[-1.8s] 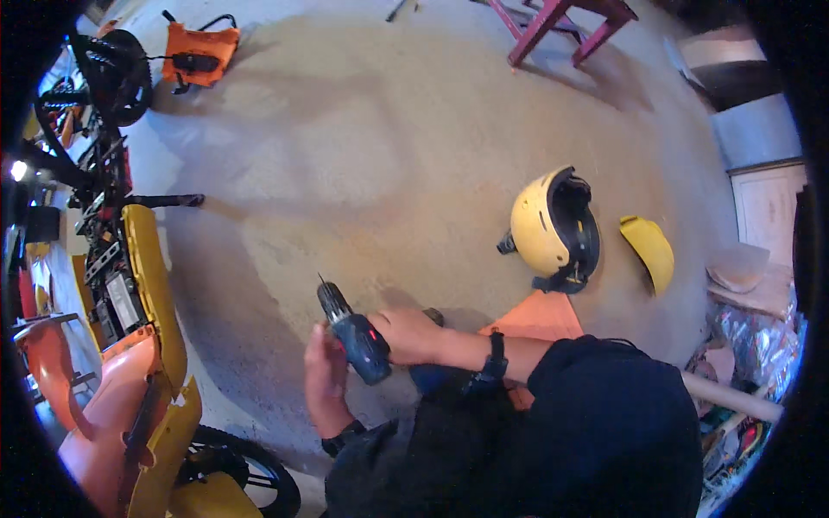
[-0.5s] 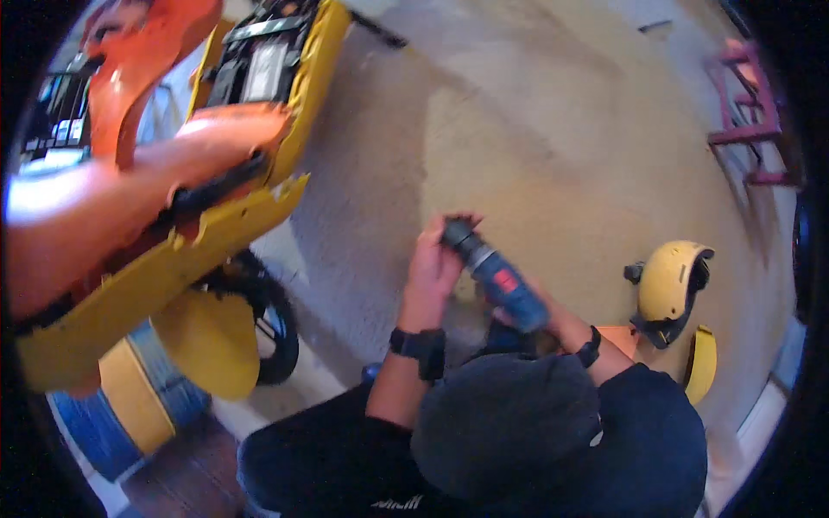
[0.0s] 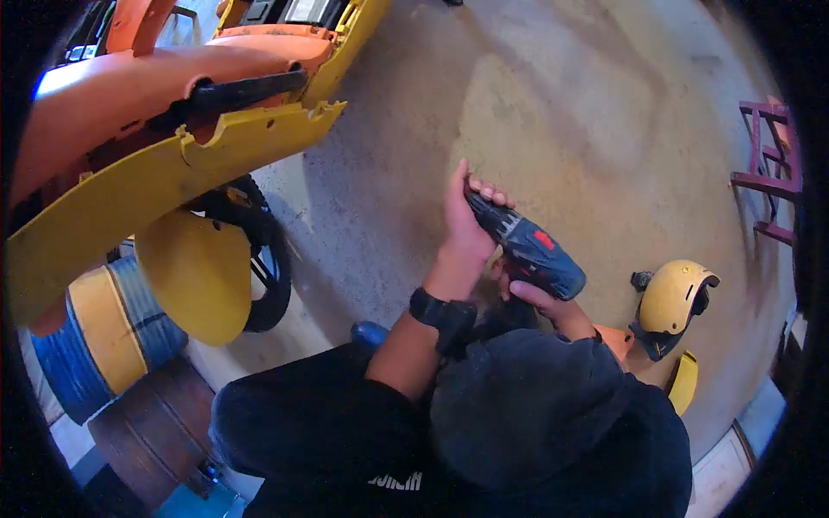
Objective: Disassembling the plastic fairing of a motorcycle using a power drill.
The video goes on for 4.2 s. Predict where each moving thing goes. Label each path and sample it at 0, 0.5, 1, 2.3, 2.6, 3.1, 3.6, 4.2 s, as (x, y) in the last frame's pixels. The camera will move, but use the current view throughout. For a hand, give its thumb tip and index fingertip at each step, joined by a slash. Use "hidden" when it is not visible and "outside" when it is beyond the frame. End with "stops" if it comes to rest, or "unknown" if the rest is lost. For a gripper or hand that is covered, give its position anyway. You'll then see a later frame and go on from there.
blue cordless power drill: (531, 250) (523, 255) (520, 253) (738, 320) (775, 320) hidden (753, 362) (717, 353)
left hand: (464, 164)/(473, 187) (462, 170)/(467, 189) (453, 172)/(469, 192) (644, 10)/(638, 22) unknown
right hand: (515, 287)/(509, 257) (503, 289)/(498, 261) (506, 289)/(500, 253) (724, 346)/(729, 311) (764, 343)/(762, 314) unknown

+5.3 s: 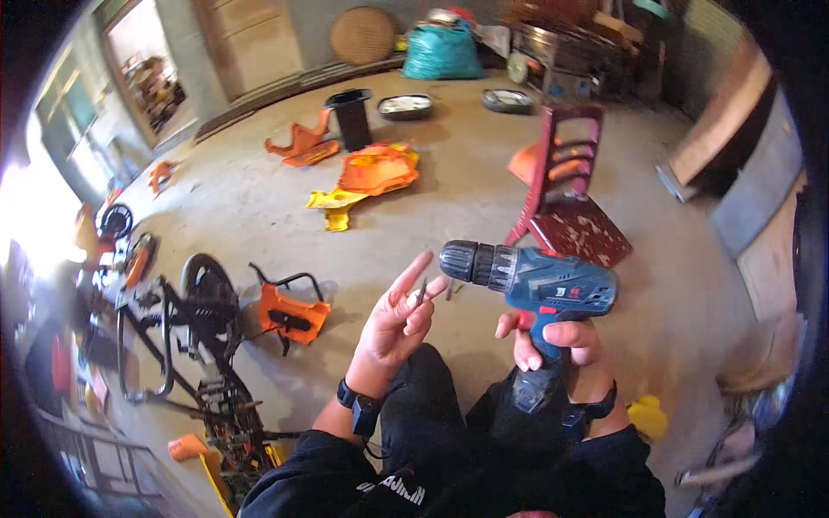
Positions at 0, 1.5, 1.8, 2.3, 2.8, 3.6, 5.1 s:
blue cordless power drill: (544, 285) (422, 352) (406, 393) (413, 422) (336, 431) (335, 492) (355, 434)
small metal screwdriver bit: (418, 293) hidden hidden hidden (265, 386) hidden hidden
left hand: (413, 295)/(428, 256) (342, 289)/(359, 293) (320, 317)/(329, 349) (328, 363)/(337, 394) (260, 383)/(276, 403) outside (688, 473)/(684, 468)
right hand: (556, 331)/(514, 293) (420, 377)/(405, 340) (410, 390)/(388, 355) (415, 404)/(394, 383) (363, 410)/(334, 403) (358, 476)/(337, 494) (375, 425)/(359, 400)

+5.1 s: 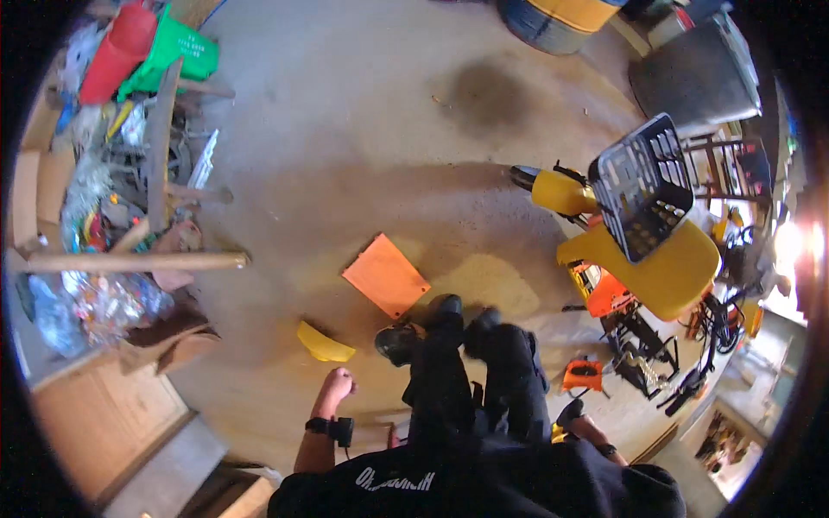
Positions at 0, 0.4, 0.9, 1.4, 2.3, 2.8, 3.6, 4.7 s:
blue cordless power drill: (570, 414) (540, 392) (515, 344) (466, 312) (483, 314) (414, 330) (355, 276) (527, 275)
long curved yellow fairing panel: (622, 259) (622, 259) (622, 259) (622, 259) (622, 259) (622, 259) (622, 259) (613, 236)
left hand: (349, 377)/(355, 380) (406, 216)/(415, 218) (499, 124)/(499, 134) (416, 140)/(405, 136) (450, 155)/(445, 149) (479, 196)/(477, 190) (433, 343)/(426, 341) (561, 253)/(566, 252)
right hand: (566, 426)/(569, 427) (533, 397)/(533, 402) (507, 347)/(503, 357) (448, 310)/(447, 314) (472, 309)/(475, 309) (406, 320)/(412, 325) (353, 263)/(356, 273) (515, 273)/(523, 275)

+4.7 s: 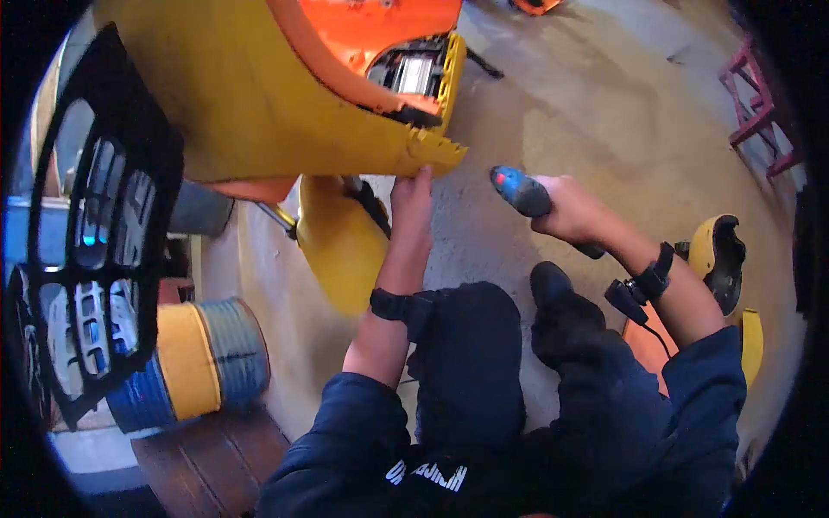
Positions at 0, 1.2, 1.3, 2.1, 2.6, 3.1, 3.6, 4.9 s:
blue cordless power drill: (522, 193) (441, 176) stops
long curved yellow fairing panel: (291, 123) (359, 182) (356, 188) (361, 192) stops
left hand: (428, 166)/(422, 157) (423, 230)/(431, 222) (422, 229)/(431, 222) (397, 241)/(427, 223) (396, 240)/(435, 231) (388, 244)/(430, 236) (384, 246)/(431, 228) (381, 247)/(433, 230)
right hand: (538, 220)/(529, 200) (448, 220)/(441, 184) (452, 220)/(446, 183) (457, 197)/(441, 160) (456, 194)/(443, 152) stops

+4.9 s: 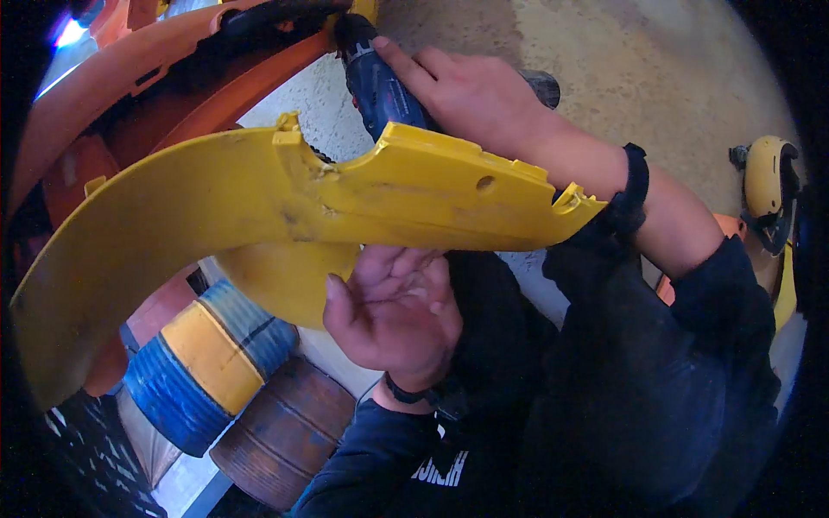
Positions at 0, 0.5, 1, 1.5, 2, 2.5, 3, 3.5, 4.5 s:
blue cordless power drill: (382, 91) (379, 95) (375, 98) (372, 102) stops

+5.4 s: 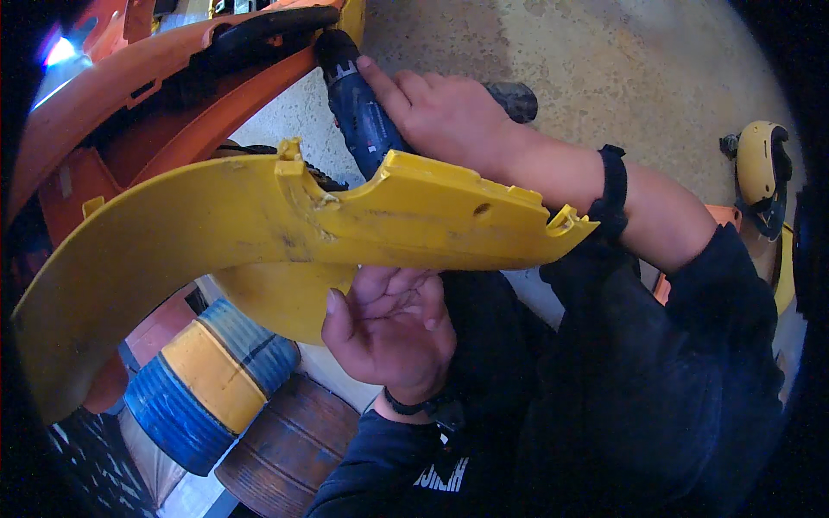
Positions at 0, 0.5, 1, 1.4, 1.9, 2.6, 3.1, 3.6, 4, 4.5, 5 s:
blue cordless power drill: (363, 117) (456, 98) (622, 54) (610, 49) (620, 51) (383, 121) (375, 120) (371, 130) (361, 128) stops
long curved yellow fairing panel: (256, 211) (263, 214) (255, 205) (265, 201) (272, 196) (271, 205) (270, 209) (275, 216) (266, 212) stops
left hand: (315, 296)/(381, 252) (315, 297)/(377, 246) (320, 273)/(359, 218) (323, 270)/(361, 216) (332, 270)/(372, 230) (331, 284)/(367, 269) (329, 287)/(365, 257) (334, 304)/(367, 269) (330, 309)/(364, 264) (333, 304)/(371, 259) (329, 308)/(363, 263)
right hand: (410, 113)/(374, 65) (477, 121)/(458, 65) (621, 91)/(580, 47) (619, 63)/(576, 50) (665, 75)/(586, 48) (428, 105)/(375, 63) (420, 102)/(366, 64) (415, 108)/(363, 64) (404, 108)/(354, 63) stops

